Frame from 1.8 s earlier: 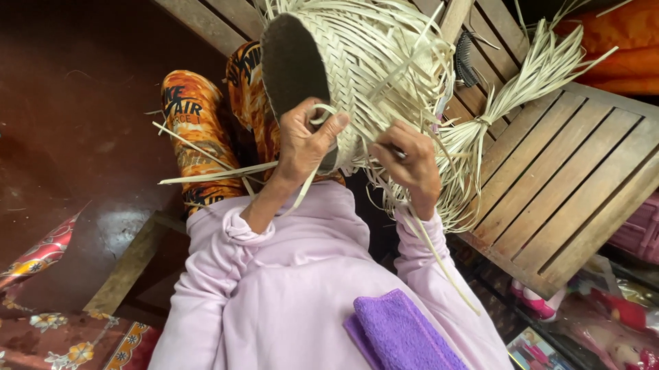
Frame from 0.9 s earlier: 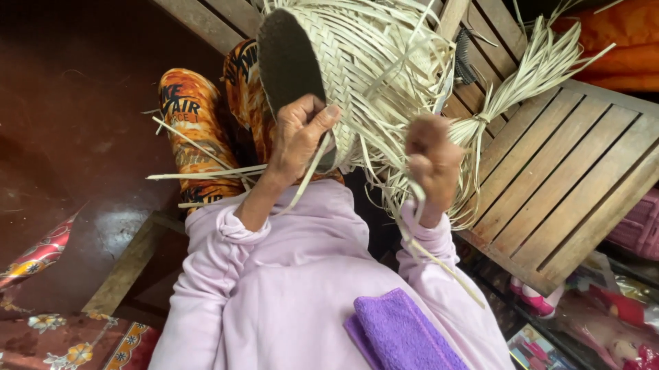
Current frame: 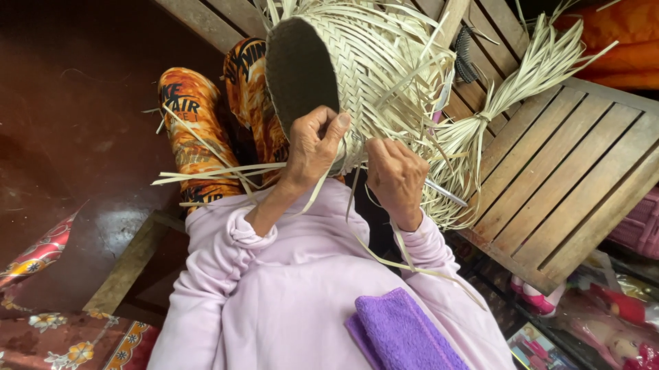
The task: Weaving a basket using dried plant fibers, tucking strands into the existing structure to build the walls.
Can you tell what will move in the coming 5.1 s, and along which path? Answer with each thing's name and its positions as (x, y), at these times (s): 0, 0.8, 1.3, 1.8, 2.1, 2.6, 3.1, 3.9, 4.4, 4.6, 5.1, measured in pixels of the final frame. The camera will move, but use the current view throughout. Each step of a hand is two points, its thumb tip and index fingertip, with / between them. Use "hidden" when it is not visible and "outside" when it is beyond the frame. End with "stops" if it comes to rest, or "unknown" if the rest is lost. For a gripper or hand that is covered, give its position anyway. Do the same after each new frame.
thin metal weaving tool: (441, 190) (421, 177) (433, 190) (422, 184) (415, 179) (419, 177) (417, 178) (412, 174) (407, 179) hidden hidden
left hand: (346, 116)/(344, 133) (339, 112)/(338, 133) (343, 114)/(341, 134) (336, 112)/(335, 132) (339, 115)/(335, 137) (332, 127)/(329, 123) (339, 135)/(344, 132) (231, 231)/(243, 206) (174, 209)/(149, 206) (320, 150)/(326, 153) (344, 140)/(340, 134)
right hand: (373, 146)/(370, 157) (361, 136)/(354, 133) (379, 152)/(362, 140) (370, 145)/(354, 133) (360, 141)/(352, 137) (365, 134)/(360, 134) (363, 134)/(359, 133) (357, 127)/(354, 131) (353, 131)/(351, 136) (357, 135)/(352, 120) (348, 135)/(343, 140)

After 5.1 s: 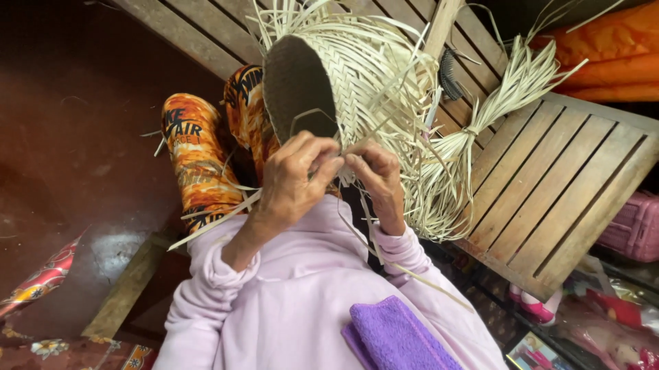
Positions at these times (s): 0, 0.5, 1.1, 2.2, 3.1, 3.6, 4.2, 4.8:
thin metal weaving tool: hidden hidden hidden hidden (414, 195) hidden hidden (374, 173)
left hand: (341, 157)/(337, 151) (362, 129)/(368, 130) (340, 141)/(338, 144) (334, 142)/(338, 143) (342, 151)/(336, 149) (342, 156)/(334, 160) (332, 141)/(326, 154) (353, 175)/(337, 169)
right hand: (344, 152)/(339, 156) (335, 165)/(344, 166) (357, 153)/(351, 149) (354, 152)/(352, 149) (358, 158)/(352, 154) (367, 171)/(352, 157) (427, 193)/(415, 165) (360, 158)/(362, 157)

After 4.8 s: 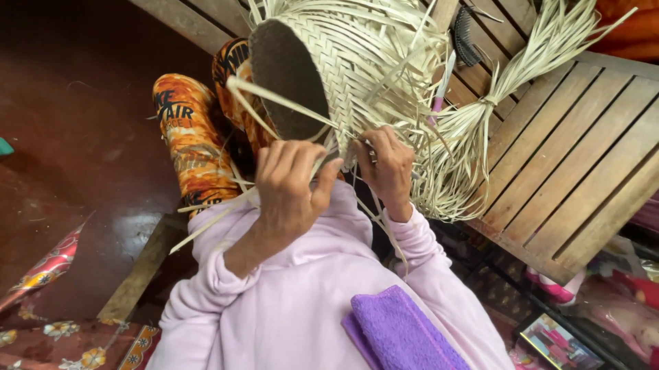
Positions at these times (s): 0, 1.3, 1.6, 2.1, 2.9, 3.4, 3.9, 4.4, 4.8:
thin metal weaving tool: (373, 155) (372, 148) (368, 147) hidden hidden hidden (375, 161) (410, 172) (365, 154)
left hand: (343, 161)/(325, 154) (351, 134)/(331, 123) (352, 131)/(327, 120) (343, 121)/(335, 126) (351, 125)/(341, 132) (344, 116)/(335, 126) (352, 123)/(340, 127) (349, 117)/(338, 123) (348, 120)/(337, 129)
right hand: (357, 139)/(359, 139) (354, 137)/(358, 141) (353, 138)/(357, 139) (386, 160)/(389, 158) (371, 150)/(372, 152) (386, 153)/(389, 143) (367, 146)/(367, 146) (395, 153)/(397, 146) (356, 130)/(355, 128)

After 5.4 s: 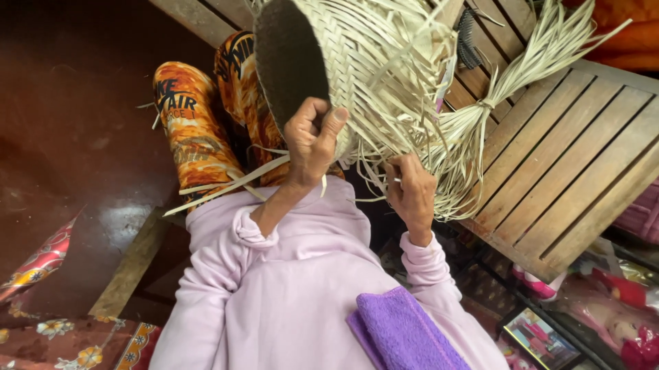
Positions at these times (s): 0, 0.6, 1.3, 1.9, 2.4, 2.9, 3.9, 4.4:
woven straw basket: (345, 71) (350, 70) (353, 65) (364, 65) (373, 82) (369, 86) (362, 78) (364, 73)
thin metal weaving tool: (398, 180) (441, 189) (432, 165) (438, 171) hidden hidden hidden hidden
left hand: (344, 107)/(338, 118) (345, 102)/(342, 126) (347, 107)/(342, 131) (341, 130)/(354, 120) (374, 169)/(374, 169) outside/(161, 351) (15, 242)/outside (339, 119)/(347, 124)
right hand: (388, 165)/(390, 165) (378, 142)/(373, 145) (366, 126)/(359, 129) (369, 126)/(369, 126) (365, 132)/(366, 134) (359, 132)/(363, 138) (352, 129)/(358, 134) (353, 126)/(357, 125)

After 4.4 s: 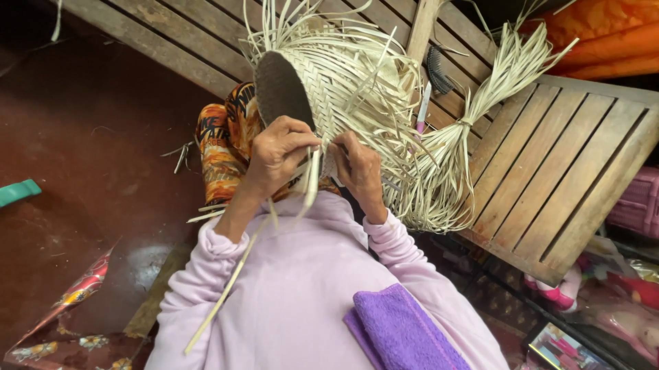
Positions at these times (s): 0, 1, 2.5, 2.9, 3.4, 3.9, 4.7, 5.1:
thin metal weaving tool: hidden hidden hidden hidden hidden hidden (405, 191) (392, 220)
left hand: (314, 140)/(320, 143) (329, 154)/(321, 139) (321, 139)/(323, 139) (326, 139)/(326, 139) (328, 142)/(313, 141) (331, 142)/(323, 149) (331, 143)/(327, 153) (326, 137)/(326, 147)
right hand: (332, 147)/(335, 146) (328, 147)/(329, 154) (337, 149)/(336, 146) (340, 149)/(337, 145) (344, 157)/(333, 146) (368, 174)/(347, 153) (353, 158)/(353, 151) (384, 166)/(383, 166)

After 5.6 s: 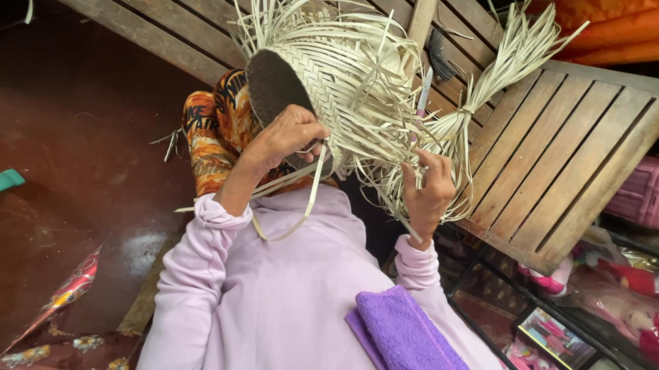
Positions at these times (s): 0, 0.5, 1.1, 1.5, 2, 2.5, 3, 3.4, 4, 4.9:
thin metal weaving tool: (409, 227) (384, 213) (419, 190) (416, 189) (402, 182) (401, 183) hidden hidden hidden hidden
left hand: (328, 133)/(327, 143) (327, 132)/(323, 141) (324, 116)/(318, 137) (329, 129)/(320, 144) (328, 125)/(316, 148) (330, 184)/(332, 179) (331, 180)/(324, 184) (383, 140)/(386, 118) (328, 141)/(325, 141) (324, 139)/(327, 141)
right hand: (406, 161)/(415, 154) (379, 165)/(376, 161) (358, 155)/(356, 153) (356, 153)/(350, 155) (344, 146)/(342, 147) (341, 147)/(339, 149) (353, 142)/(341, 142) (351, 149)/(345, 162) (348, 154)/(347, 150) (345, 153)/(344, 150)

